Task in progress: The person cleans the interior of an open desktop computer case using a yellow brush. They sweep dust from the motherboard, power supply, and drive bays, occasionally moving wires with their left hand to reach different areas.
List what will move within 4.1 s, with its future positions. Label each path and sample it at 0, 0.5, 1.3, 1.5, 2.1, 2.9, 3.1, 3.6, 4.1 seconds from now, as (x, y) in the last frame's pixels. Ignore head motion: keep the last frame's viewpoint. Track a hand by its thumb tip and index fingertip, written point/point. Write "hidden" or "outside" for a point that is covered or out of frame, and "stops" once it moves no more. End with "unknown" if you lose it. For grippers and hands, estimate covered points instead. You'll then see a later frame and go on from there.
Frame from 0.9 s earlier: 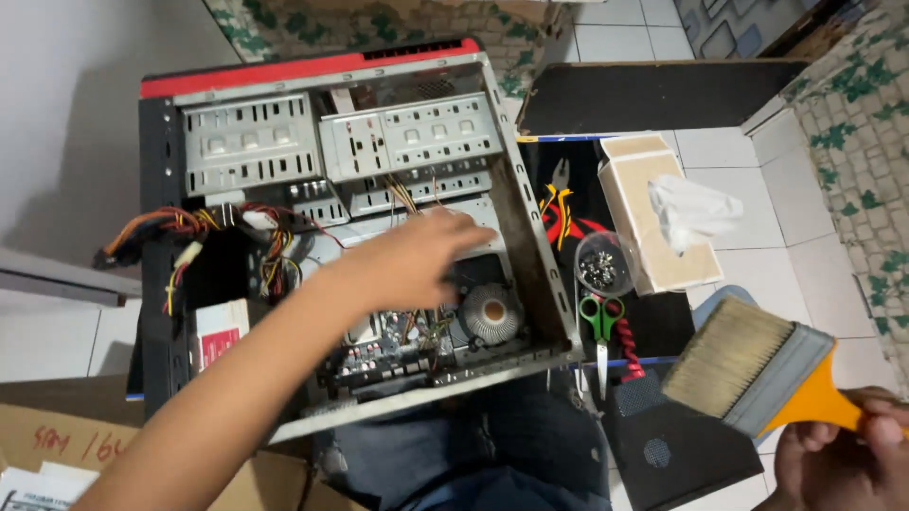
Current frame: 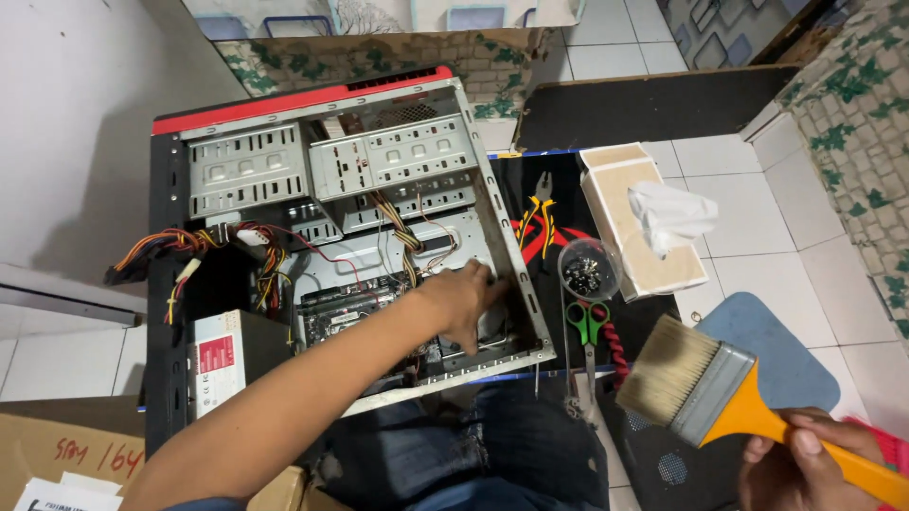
yellow-handled paintbrush: (724, 397) (675, 379) (651, 331) (646, 326) (631, 317) (567, 313) (559, 312) (551, 286) (548, 281)
CPU cooler with heatsink and fan: (490, 312) (417, 283) (397, 260) (395, 255) (392, 258) (394, 261) stops
left hand: (471, 360)/(508, 280) (406, 318)/(431, 258) (378, 290)/(410, 241) (383, 280)/(390, 222) (387, 273)/(386, 232) (386, 283)/(401, 234) (389, 281)/(406, 236) (388, 287)/(403, 235) (387, 290)/(414, 248)
right hand: (794, 423)/(799, 419) (736, 400)/(746, 396) (715, 394)/(702, 369) (697, 396)/(695, 370) (673, 385)/(685, 369) (577, 386)/(575, 362) (574, 377)/(564, 350) (555, 346)/(550, 328) (536, 357)/(535, 320)

